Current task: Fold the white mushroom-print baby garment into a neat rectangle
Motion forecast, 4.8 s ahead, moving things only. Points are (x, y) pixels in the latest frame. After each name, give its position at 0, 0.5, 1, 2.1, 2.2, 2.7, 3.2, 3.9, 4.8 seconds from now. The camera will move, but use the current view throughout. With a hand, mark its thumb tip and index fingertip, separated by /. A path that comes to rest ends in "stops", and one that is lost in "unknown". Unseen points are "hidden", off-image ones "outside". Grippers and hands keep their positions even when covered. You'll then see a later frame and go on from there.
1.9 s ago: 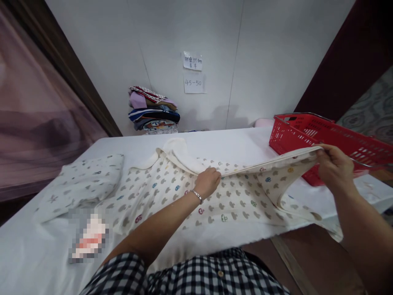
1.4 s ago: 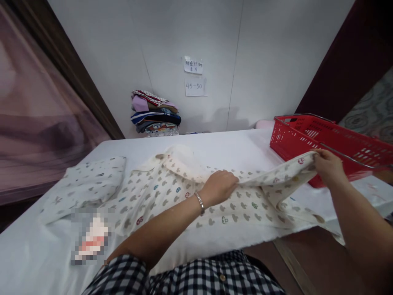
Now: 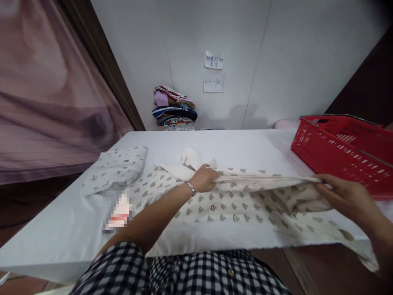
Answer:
white mushroom-print cloth: (233, 199) (233, 200) (232, 199) (229, 197) (230, 197) (238, 200) (237, 198) (231, 196) (238, 210)
left hand: (216, 184)/(218, 182) (210, 188)/(216, 184) (215, 182)/(211, 187) (208, 178)/(209, 177) (218, 181)/(219, 177) (234, 188)/(232, 188) (234, 180)/(232, 181) (217, 170)/(220, 167) (241, 190)/(242, 189)
right hand: (313, 186)/(311, 181) (305, 189)/(303, 187) (305, 193)/(303, 190) (284, 180)/(284, 186) (285, 180)/(284, 186) (290, 187)/(286, 189) (296, 195)/(293, 199) (288, 184)/(284, 186) (245, 194)/(233, 185)

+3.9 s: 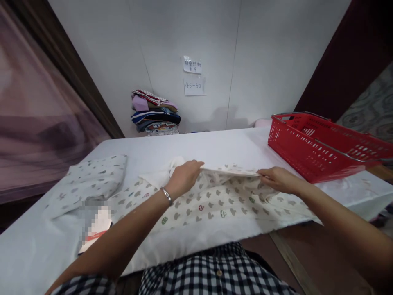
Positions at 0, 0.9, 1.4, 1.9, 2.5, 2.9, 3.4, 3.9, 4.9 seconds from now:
white mushroom-print cloth: (215, 195) (222, 207) (211, 204) (203, 192) (205, 202) (208, 199) (212, 198) (207, 199) (216, 197)
left hand: (200, 172)/(203, 168) (224, 187)/(226, 186) (204, 191)/(210, 184) (171, 158)/(178, 157) (154, 228)/(166, 218) (157, 186)/(160, 185) (178, 183)/(178, 182) (151, 231)/(156, 226) (187, 184)/(188, 184)
right hand: (263, 176)/(261, 179) (228, 191)/(216, 184) (231, 189)/(232, 193) (244, 162)/(245, 158) unknown

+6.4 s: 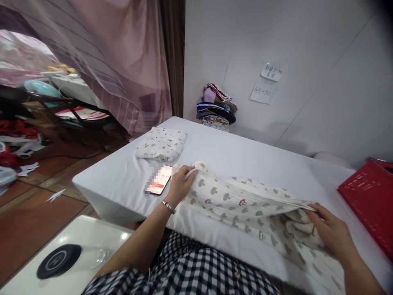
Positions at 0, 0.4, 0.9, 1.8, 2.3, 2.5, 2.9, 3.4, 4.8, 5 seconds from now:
white mushroom-print cloth: (252, 208) (251, 206) (246, 206) (251, 206) (251, 206) (250, 206) (251, 206) (251, 213) (244, 205) (243, 205)
left hand: (195, 173)/(195, 172) (200, 184)/(198, 177) (193, 178)/(194, 173) (234, 182)/(230, 183) (233, 180)/(228, 181) (232, 181)/(229, 181) (239, 184)/(238, 186) (260, 194)/(260, 197) (210, 184)/(213, 185) (215, 188)/(215, 188)
right hand: (306, 211)/(306, 207) (302, 205)/(300, 203) (285, 198)/(287, 202) (289, 201)/(290, 205) (289, 201)/(295, 209) (289, 200)/(296, 209) (288, 193)/(296, 203) (262, 199)/(265, 202) (258, 196)/(268, 205) (259, 197)/(268, 206)

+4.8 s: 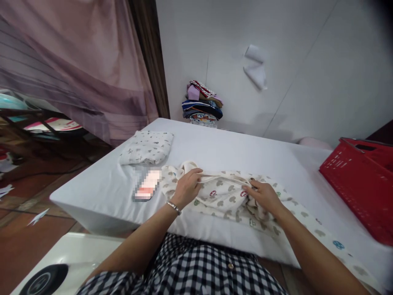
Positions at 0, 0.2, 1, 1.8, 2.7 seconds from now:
left hand: (198, 181)/(201, 182) (202, 185)/(203, 185) (205, 184)/(205, 186) (203, 173)/(204, 173) (201, 182)/(212, 172)

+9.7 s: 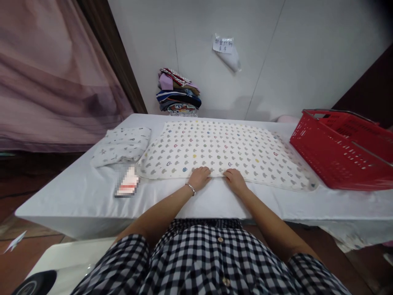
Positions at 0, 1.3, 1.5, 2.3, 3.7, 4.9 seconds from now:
left hand: (210, 178)/(210, 175) (205, 179)/(208, 179) (206, 180)/(208, 180) (207, 181)/(207, 183) (189, 183)/(193, 184) (159, 181)/(164, 176)
right hand: (226, 176)/(223, 175) (214, 179)/(213, 181) (215, 178)/(214, 181) (215, 182)/(213, 184) (200, 184)/(197, 183) (189, 186)/(186, 185)

